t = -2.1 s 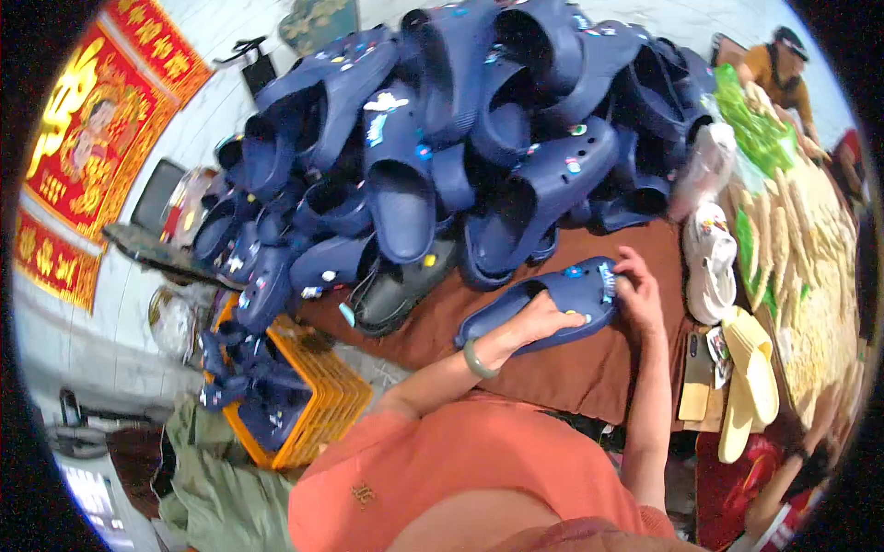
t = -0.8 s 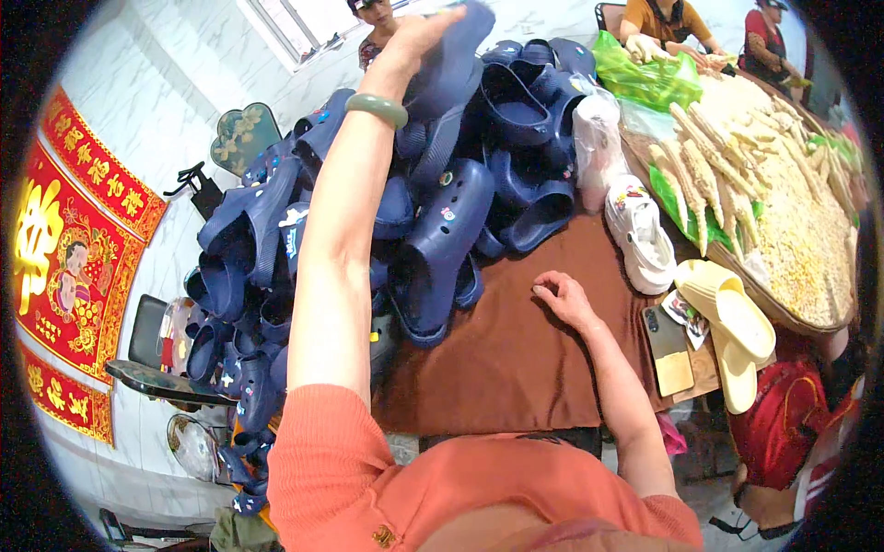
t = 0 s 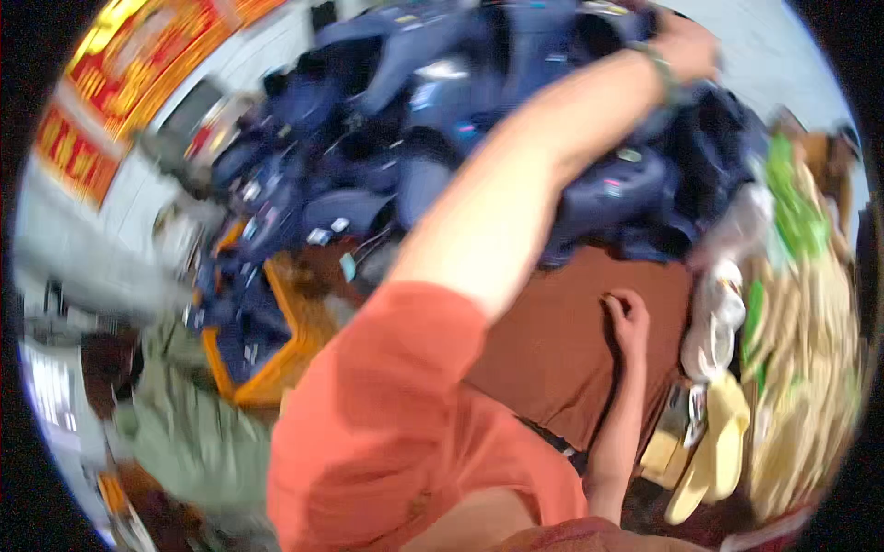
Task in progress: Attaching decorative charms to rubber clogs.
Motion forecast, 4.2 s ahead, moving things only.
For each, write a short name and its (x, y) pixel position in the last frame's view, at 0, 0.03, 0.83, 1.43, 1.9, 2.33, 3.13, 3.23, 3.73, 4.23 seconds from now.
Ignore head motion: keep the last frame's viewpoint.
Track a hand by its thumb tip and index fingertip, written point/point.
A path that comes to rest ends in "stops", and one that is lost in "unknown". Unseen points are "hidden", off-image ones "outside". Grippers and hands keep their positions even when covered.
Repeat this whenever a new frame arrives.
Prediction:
navy clog with puppy, banner, yellow and bear charms: (407, 52) (407, 52) (364, 64) (378, 11) (559, 298) (522, 323) (525, 325) (527, 324) (534, 327) (526, 341)
white puppy charm: hidden hidden hidden outside outside outside (600, 291) (604, 289) (633, 295) (635, 299)
blue Alice banner charm: hidden hidden hidden (566, 297) (566, 297) (566, 297) (566, 297) (566, 297) (566, 297) (572, 314)
left hand: (706, 81)/(693, 59) (714, 81)/(704, 59) (345, 60)/(332, 35) (352, 112)/(323, 92) (462, 323)/(474, 313) (473, 345)/(476, 334) (555, 295)/(569, 307) (556, 293)/(571, 304) (555, 307)/(569, 318) (550, 340)/(563, 343)
right hand: (609, 299)/(611, 295) (615, 304)/(617, 300) (607, 293)/(608, 291) (612, 299)/(615, 301) (686, 315)/(657, 264) (584, 357)/(584, 298) (595, 303)/(596, 286) (601, 298)/(601, 284) (640, 292)/(647, 288) (570, 328)/(575, 305)

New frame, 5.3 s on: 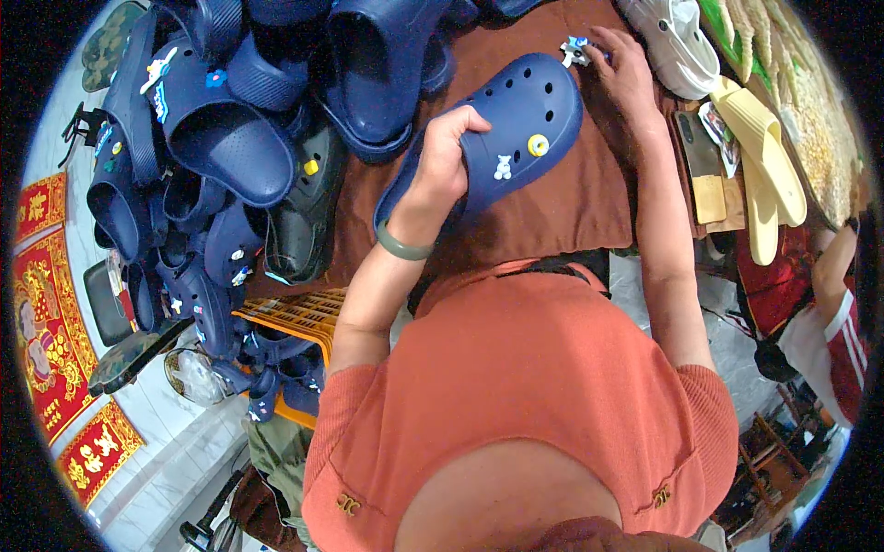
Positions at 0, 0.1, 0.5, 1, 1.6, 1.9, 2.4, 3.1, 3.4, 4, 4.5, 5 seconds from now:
navy clog with puppy, banner, yellow and bear charms: (486, 145) (484, 147) (478, 148) (473, 142) (475, 141) (473, 140) (479, 136) (485, 130) (485, 127) (476, 128) (472, 128) (460, 141)
blue Alice banner charm: (583, 48) (594, 44) (603, 45) stops
left hand: (484, 121)/(503, 113) (480, 117)/(498, 110) (477, 113)/(493, 106) (470, 104)/(492, 104) (471, 109)/(491, 104) unknown
right hand: (584, 43)/(593, 24) (572, 47)/(583, 22) (538, 167)/(501, 84) (519, 90)/(494, 69) (516, 95)/(496, 71) (514, 96)/(494, 72) (485, 190)/(455, 110) (462, 169)/(455, 111) (466, 168)/(460, 111) (460, 153)/(452, 110) (470, 144)/(457, 100) (483, 138)/(463, 85)

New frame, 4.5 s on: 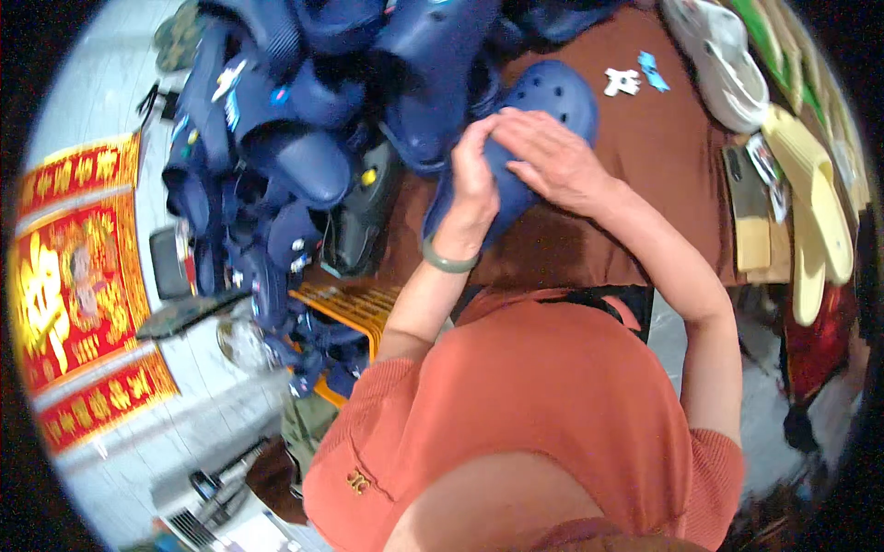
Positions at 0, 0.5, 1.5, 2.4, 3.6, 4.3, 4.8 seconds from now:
navy clog with lollipop charm: hidden hidden hidden hidden (422, 40) (360, 50) (316, 56)
small pale bear charm: (525, 183) (525, 183) (525, 176) (530, 173) (581, 60) (583, 48) (583, 48)
left hand: (484, 119)/(504, 113) (496, 114)/(518, 104) (492, 115)/(515, 113) (500, 110)/(520, 113) (434, 63)/(423, 64) (320, 77)/(322, 54) (260, 138)/(285, 91)
right hand: (511, 170)/(497, 127) (525, 165)/(507, 112) (533, 186)/(537, 162) (533, 181)/(546, 155) (586, 82)/(601, 77) (586, 84)/(593, 83) (551, 87)/(544, 71)

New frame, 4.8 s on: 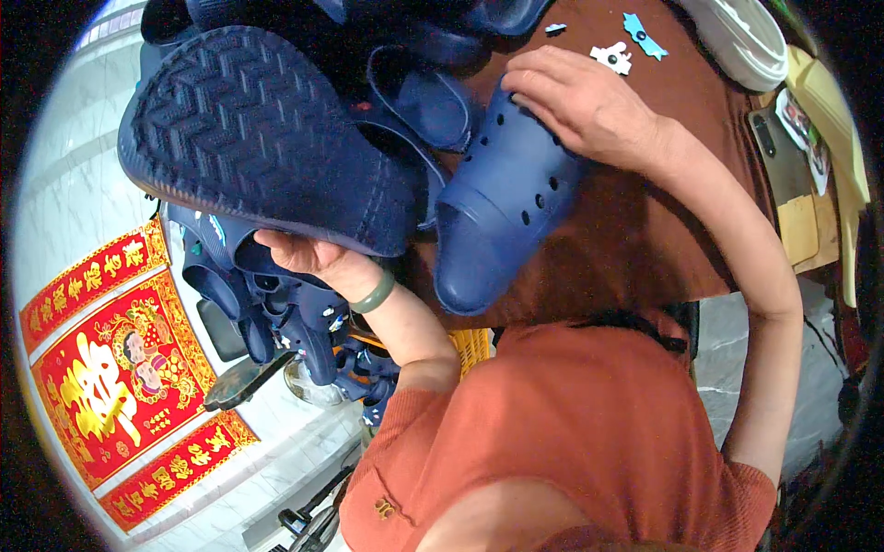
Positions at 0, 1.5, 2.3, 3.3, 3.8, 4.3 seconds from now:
navy clog with lollipop charm: (269, 145) (285, 224) (330, 137) (221, 136) (170, 205) (170, 205)
navy clog with blue flower charms: (267, 242) (267, 242) (267, 242) (267, 242) (267, 242) (324, 255)
left hand: (249, 247)/(253, 195) (421, 202)/(378, 183) (394, 198)/(375, 155) (178, 93)/(185, 92) (338, 251)/(260, 214) (360, 256)/(282, 245)
right hand: (528, 101)/(514, 84) (345, 110)/(332, 105) (499, 59)/(488, 41) (602, 50)/(600, 38) (589, 43)/(588, 33) (596, 50)/(593, 42)

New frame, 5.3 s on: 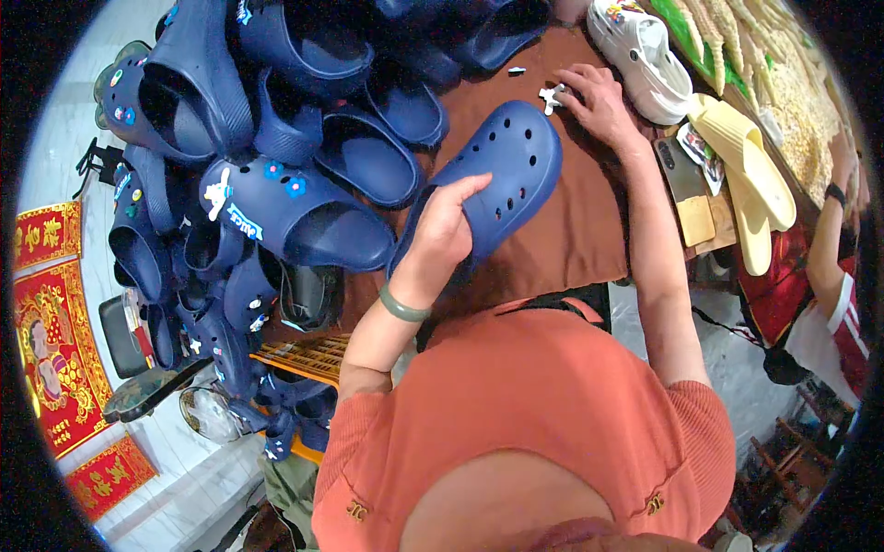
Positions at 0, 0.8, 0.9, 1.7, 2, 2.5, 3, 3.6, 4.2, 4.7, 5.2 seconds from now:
white puppy charm: (551, 97) (514, 123) (513, 125) (519, 131) (522, 132) stops
blue Alice banner charm: (576, 82) (576, 82) (576, 82) (576, 82) (576, 82) (576, 82) (580, 84) (568, 73) (554, 78) (518, 101) (523, 99)
left hand: (484, 173)/(503, 164) (467, 146)/(504, 141) (466, 146)/(504, 141) (465, 144)/(504, 143) (470, 147)/(506, 144) (466, 152)/(504, 146) (453, 144)/(510, 142) stops
right hand: (563, 96)/(562, 80) (540, 119)/(532, 105) (539, 123)/(531, 110) (535, 136)/(538, 126) (531, 135)/(528, 113) (527, 135)/(515, 100) (587, 73)/(591, 69) (575, 83)/(581, 71) (564, 86)/(562, 76) (544, 139)/(535, 116) (541, 115)/(543, 106)

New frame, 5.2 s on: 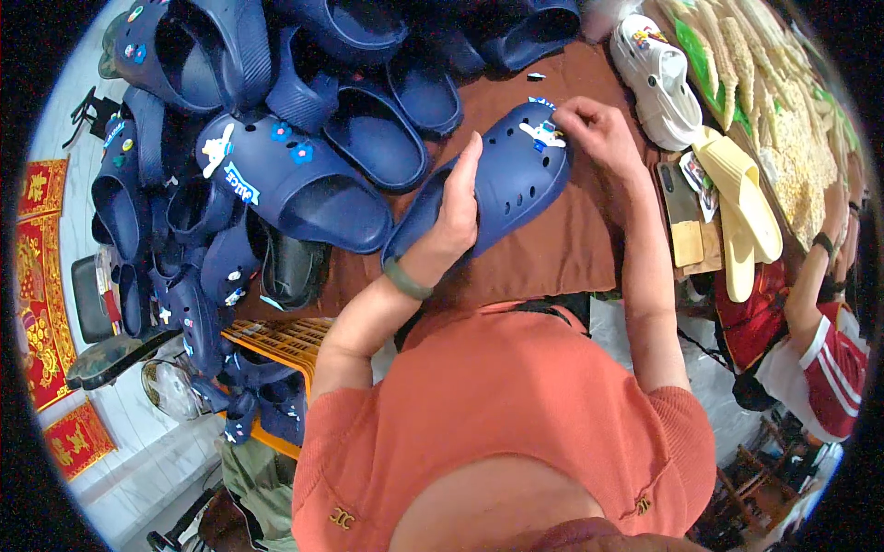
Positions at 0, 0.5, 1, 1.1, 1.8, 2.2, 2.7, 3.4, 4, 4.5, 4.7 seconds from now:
blue Alice banner charm: (543, 103) (566, 90) (510, 112) (492, 128) (486, 136) (484, 141) (484, 148) (492, 137) stops
round yellow charm: (604, 120) (604, 120) (604, 120) (604, 120) (604, 120) (604, 120) (604, 120) (606, 122) (592, 110) (557, 151) (545, 186)
left hand: (473, 134)/(522, 139) (477, 131)/(524, 137) (457, 132)/(509, 135) (457, 133)/(509, 133) (451, 130)/(510, 133) (448, 127)/(505, 128) (459, 134)/(512, 135) (449, 129)/(507, 134) stops
right hand: (556, 122)/(558, 113) (568, 106)/(571, 95) (528, 107)/(520, 94) (511, 117)/(505, 109) (499, 126)/(494, 124) (505, 131)/(494, 123) (530, 148)/(499, 140) (594, 123)/(603, 110) (587, 114)/(591, 106) (561, 156)/(564, 145) (548, 193)/(551, 180)

